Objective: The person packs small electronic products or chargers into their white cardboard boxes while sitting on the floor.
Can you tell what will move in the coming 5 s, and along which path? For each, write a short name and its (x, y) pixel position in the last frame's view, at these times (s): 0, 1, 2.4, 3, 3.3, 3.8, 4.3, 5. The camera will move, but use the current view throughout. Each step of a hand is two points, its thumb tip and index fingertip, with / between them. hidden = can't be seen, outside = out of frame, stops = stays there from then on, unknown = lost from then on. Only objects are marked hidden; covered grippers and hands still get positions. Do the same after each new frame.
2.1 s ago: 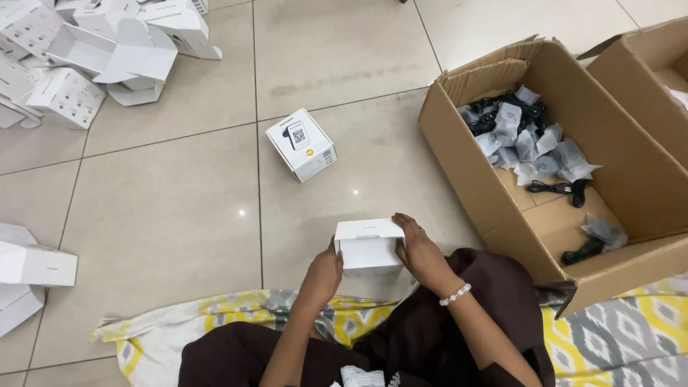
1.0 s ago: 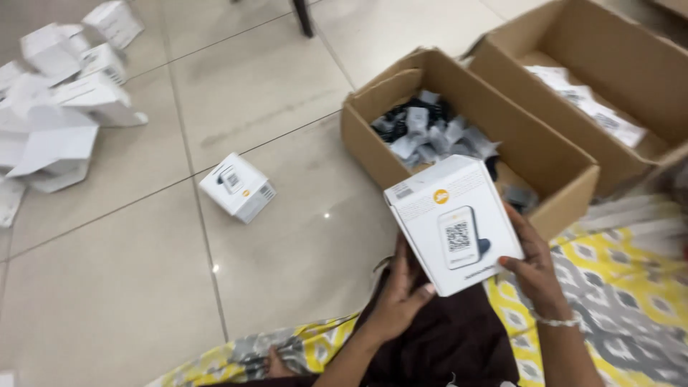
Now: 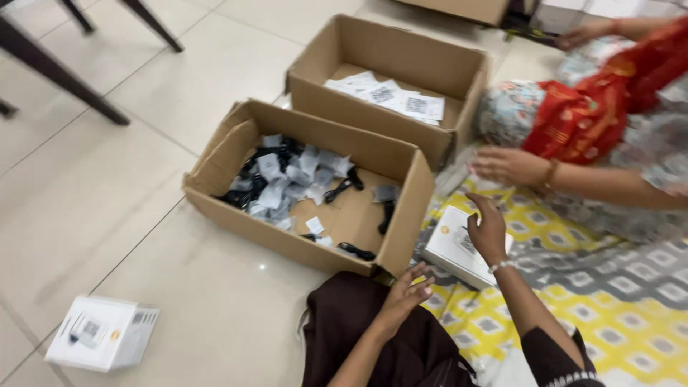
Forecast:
white product box with QR picture: (102, 334) (133, 360) (204, 386) (237, 364) (246, 359) (233, 375) (226, 382) (223, 385)
white cardboard insert: hidden hidden hidden hidden hidden hidden (238, 378) outside
left hand: (427, 288)/(419, 262) outside outside outside/(235, 385) outside/(244, 379) outside outside outside
right hand: (476, 216)/(469, 195) (163, 355)/(164, 332) (181, 322)/(189, 289) (262, 379)/(279, 369) (265, 377)/(284, 365) (231, 361)/(224, 357) (188, 357)/(187, 338) (243, 348)/(239, 334)

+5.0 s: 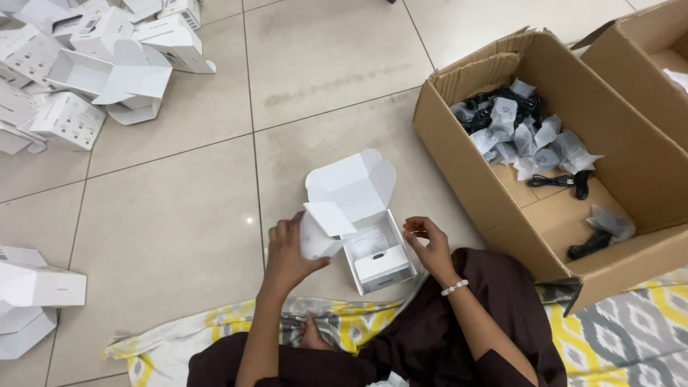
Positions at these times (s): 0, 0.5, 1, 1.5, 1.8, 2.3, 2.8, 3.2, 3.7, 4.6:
white cardboard insert: (325, 229) (299, 282) (308, 269) stops
coiled black cable: (550, 182) (550, 182) (550, 182) (550, 182) (550, 182) (554, 182) (437, 227) (369, 250) (373, 243) (373, 243)
charger in translucent wrapper: (611, 223) (611, 223) (611, 223) (611, 223) (611, 223) (611, 223) (611, 223) (611, 223) (611, 223) (584, 217)
left hand: (336, 267)/(305, 212) (341, 262)/(321, 234) (358, 273)/(349, 244) (364, 265)/(356, 236) (480, 209)/(478, 174) (531, 214)/(529, 201) (424, 238)/(416, 208) (356, 255)/(359, 250) (436, 224)/(440, 207) (534, 218)/(538, 202)
right hand: (405, 233)/(407, 222) (384, 255)/(376, 241) (383, 287)/(383, 268) (380, 261)/(374, 242) (488, 187)/(491, 178) (525, 203)/(522, 197) (457, 221)/(461, 211) (383, 247)/(383, 247) (475, 184)/(470, 175) (559, 216)/(562, 211)

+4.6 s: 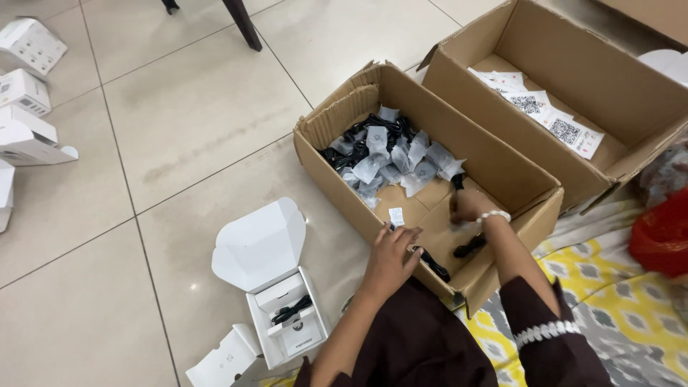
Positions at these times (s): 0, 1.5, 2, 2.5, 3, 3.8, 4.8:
charger in translucent wrapper: (473, 218) outside (309, 367) (286, 348) (290, 320) (287, 312) (281, 306)
left hand: (420, 250)/(420, 234) (284, 376)/(309, 358) outside/(312, 347) (293, 341)/(283, 324) (272, 326)/(274, 324) (278, 322)/(278, 320) (276, 319)/(276, 314)
right hand: (455, 221)/(457, 215) (317, 363)/(284, 368) (320, 333)/(336, 341) (299, 365)/(286, 335) (300, 328)/(297, 299) (306, 314)/(295, 303) (300, 303)/(290, 293)

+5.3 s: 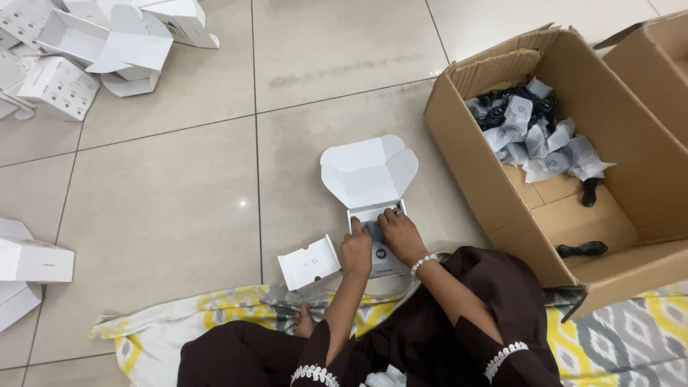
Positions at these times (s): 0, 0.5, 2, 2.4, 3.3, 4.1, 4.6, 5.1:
white product box with QR picture: (377, 231) (377, 231) (377, 231) (377, 231) (375, 234) (374, 254) (372, 256) (372, 250)
white cardboard insert: (310, 263) (311, 265) (376, 236) (378, 233) (373, 229) (371, 244) stops
left hand: (361, 237)/(360, 235) (306, 290)/(283, 225) (350, 258)/(351, 208) (352, 253)/(356, 203) (354, 249)/(341, 195) (353, 270)/(353, 220) (354, 253)/(350, 220) (340, 207)/(308, 206)
right hand: (386, 236)/(382, 223) (359, 262)/(345, 221) (400, 261)/(403, 214) (402, 256)/(405, 210) (389, 248)/(414, 194) (389, 270)/(386, 205) (387, 271)/(390, 208) (427, 179)/(418, 181)

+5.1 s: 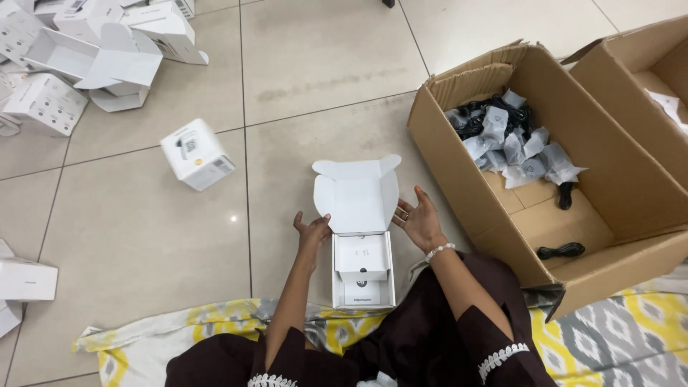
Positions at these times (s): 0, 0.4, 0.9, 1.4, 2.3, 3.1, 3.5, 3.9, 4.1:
left hand: (330, 216)/(298, 215) (329, 238)/(323, 229) (343, 275)/(337, 260) (348, 275)/(327, 244) (339, 317)/(338, 268) (337, 263)/(340, 270) (332, 272)/(330, 269) (335, 262)/(334, 241) (337, 264)/(332, 243)
right hand: (415, 187)/(406, 189) (375, 211)/(382, 188) (383, 274)/(380, 263) (377, 280)/(383, 255) (402, 307)/(386, 262) (401, 261)/(398, 236) (397, 261)/(389, 234) (404, 258)/(385, 240) (402, 251)/(386, 237)

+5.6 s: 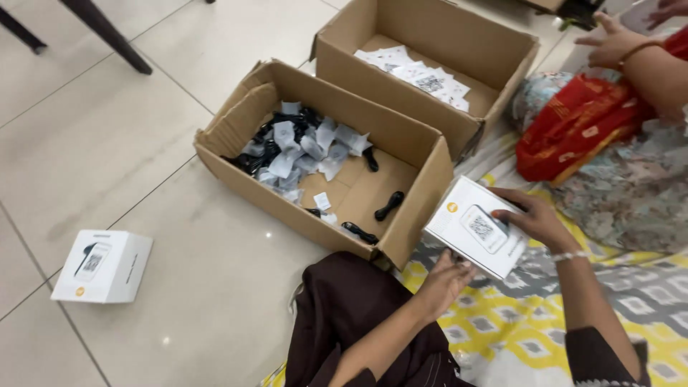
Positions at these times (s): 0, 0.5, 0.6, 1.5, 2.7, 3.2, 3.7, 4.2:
white product box with QR picture: (478, 228) (460, 231) (452, 230) hidden (448, 257) (448, 257) (448, 257) hidden
white product box with QR picture: (102, 266) (102, 266) (102, 266) (127, 274) (222, 315) (227, 319) (235, 318) (245, 319)
left hand: (465, 264)/(466, 247) (442, 261)/(437, 246) (430, 263)/(434, 247) (163, 308)/(119, 290) (225, 353)/(218, 345) (223, 362)/(208, 351) (227, 359)/(220, 348) (252, 358)/(240, 343)
right hand: (493, 214)/(493, 191) (465, 216)/(468, 193) (465, 214)/(468, 198) (231, 315)/(224, 311) (249, 317)/(255, 287) (260, 319)/(285, 289) (244, 303)/(255, 267) (174, 312)/(156, 257)

